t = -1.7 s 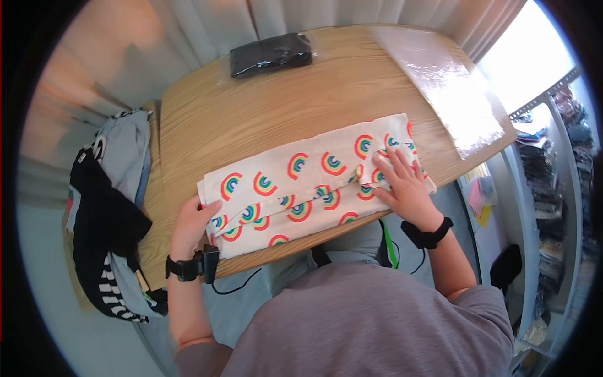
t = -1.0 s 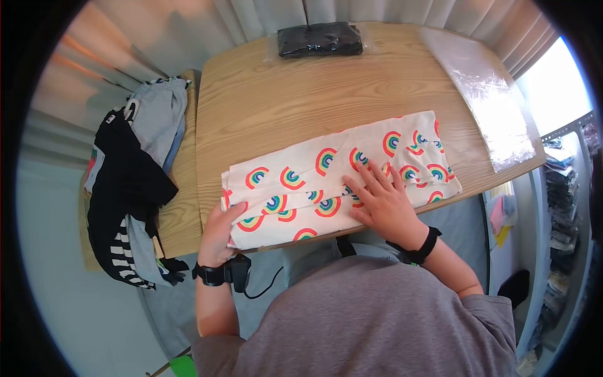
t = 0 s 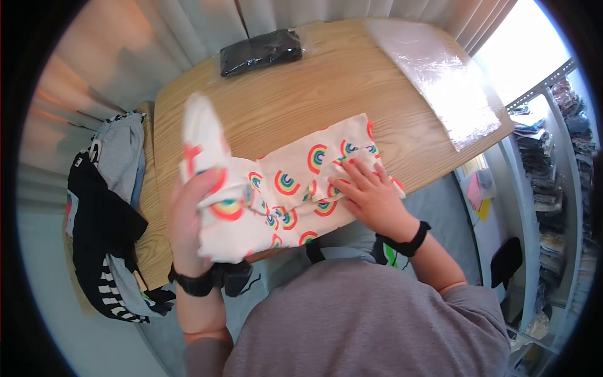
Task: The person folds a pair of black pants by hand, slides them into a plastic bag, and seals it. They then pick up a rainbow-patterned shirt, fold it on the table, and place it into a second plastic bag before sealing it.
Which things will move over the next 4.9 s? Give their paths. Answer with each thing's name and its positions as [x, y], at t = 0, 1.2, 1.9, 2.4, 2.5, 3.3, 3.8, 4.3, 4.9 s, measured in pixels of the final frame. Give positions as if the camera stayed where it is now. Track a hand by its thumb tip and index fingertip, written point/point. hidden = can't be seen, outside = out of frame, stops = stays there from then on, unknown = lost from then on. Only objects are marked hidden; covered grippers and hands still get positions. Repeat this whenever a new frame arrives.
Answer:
rainbow-patterned shirt: [283, 193] [330, 174] [331, 179] [342, 190] [332, 182] [320, 160] [358, 123] [363, 119] [363, 119]
left hand: [212, 176]/[221, 156] [305, 241]/[313, 204] [296, 235]/[313, 215] [264, 229]/[268, 216] [242, 212]/[249, 204] [267, 225]/[253, 189] stops
right hand: [346, 203]/[335, 181] [403, 186]/[391, 169] [392, 209]/[385, 198] [394, 157]/[395, 148] [380, 107]/[379, 113] [358, 178]/[352, 164] [362, 190]/[351, 159] [432, 107]/[433, 99] [445, 95]/[446, 98]

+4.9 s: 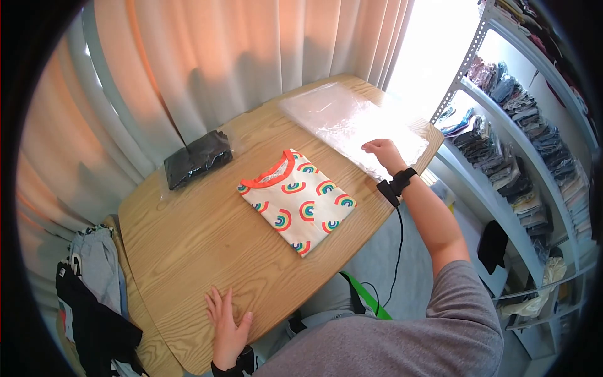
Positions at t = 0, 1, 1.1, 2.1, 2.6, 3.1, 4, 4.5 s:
rainbow-patterned shirt: [297, 200] [297, 200] [297, 200] [291, 204] [307, 208] [347, 251] [291, 324] [271, 299]
clear plastic bag: [356, 129] [220, 239] [220, 253] [213, 275] [216, 294] [216, 294] [233, 290] [241, 280]
right hand: [364, 147]/[366, 150] [220, 311]/[223, 309] [222, 327]/[223, 324] [302, 190]/[303, 186] [329, 188]/[315, 182] [392, 228]/[354, 210] [312, 300]/[285, 292] [284, 276]/[268, 275]

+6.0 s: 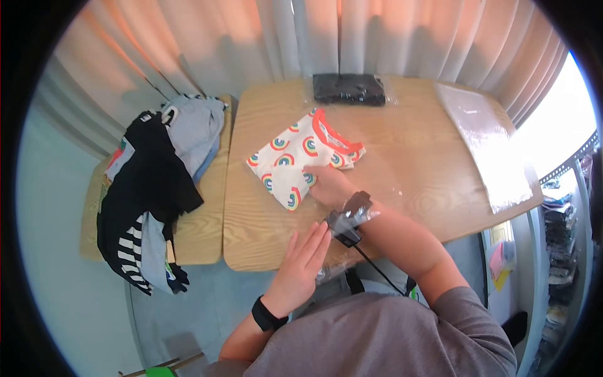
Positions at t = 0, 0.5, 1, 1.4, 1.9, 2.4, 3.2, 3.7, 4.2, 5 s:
rainbow-patterned shirt: [301, 157] [296, 155] [298, 155] [296, 147] [308, 168] [308, 168] [308, 168] [311, 182] [310, 193] [319, 205]
clear plastic bag: [320, 188] [315, 181] [313, 183] [314, 181] [315, 191] [324, 208] [324, 208] [326, 221] [319, 226] [319, 203]
left hand: [311, 263]/[329, 234] [305, 267]/[319, 239] [305, 263]/[319, 236] [303, 268]/[321, 243] [256, 246]/[256, 236] [263, 234]/[256, 208] [265, 278]/[272, 240] [274, 271]/[279, 255] [261, 266]/[266, 254] [258, 237]/[255, 249]
right hand: [305, 167]/[297, 160] [318, 162]/[315, 153] [317, 189]/[319, 172] [291, 184]/[292, 169] [396, 197]/[394, 188] [397, 207]/[394, 183] [422, 229]/[412, 203] [405, 251]/[408, 219] [386, 236]/[377, 228] [384, 207]/[392, 223]

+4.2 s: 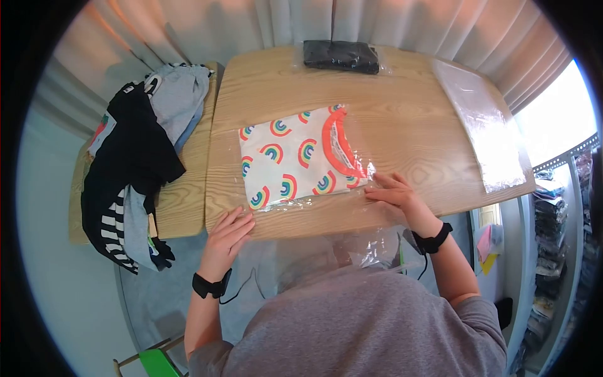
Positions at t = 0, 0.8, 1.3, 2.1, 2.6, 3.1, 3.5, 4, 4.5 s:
rainbow-patterned shirt: [300, 157] [310, 171] [305, 170] [300, 168] [300, 168] [300, 168] [300, 168] [306, 167] [306, 161]
clear plastic bag: [309, 193] [310, 169] [307, 171] [302, 168] [302, 168] [302, 168] [302, 168] [307, 167] [306, 161]
left hand: [247, 238]/[252, 224] [244, 205]/[241, 218] [243, 208]/[240, 213] [289, 199]/[291, 161] unknown
right hand: [381, 205]/[371, 197] [379, 175]/[387, 193] [323, 210]/[317, 179] [323, 196]/[306, 171] [324, 196]/[306, 172] [327, 195]/[307, 169] [351, 205]/[334, 176] [381, 199]/[368, 179] [382, 194]/[376, 175]

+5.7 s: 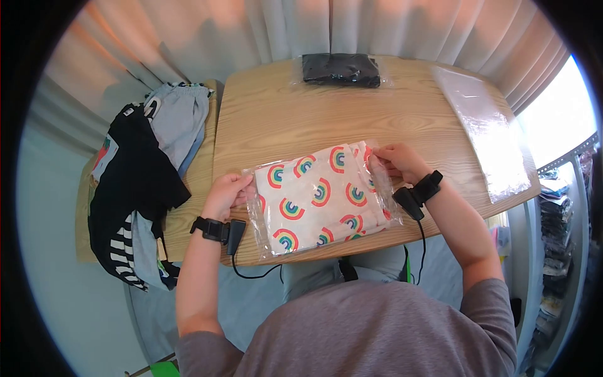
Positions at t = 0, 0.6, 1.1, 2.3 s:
rainbow-patterned shirt: [320, 198] [321, 196] [320, 195] [340, 62]
clear plastic bag: [322, 198] [323, 196] [322, 196] [342, 63]
left hand: [249, 175]/[250, 183] [245, 173]/[249, 184] [258, 215]/[258, 217] [296, 77]/[287, 74]
right hand: [374, 149]/[374, 158] [382, 151]/[380, 158] [385, 179]/[383, 190] [371, 80]/[364, 85]

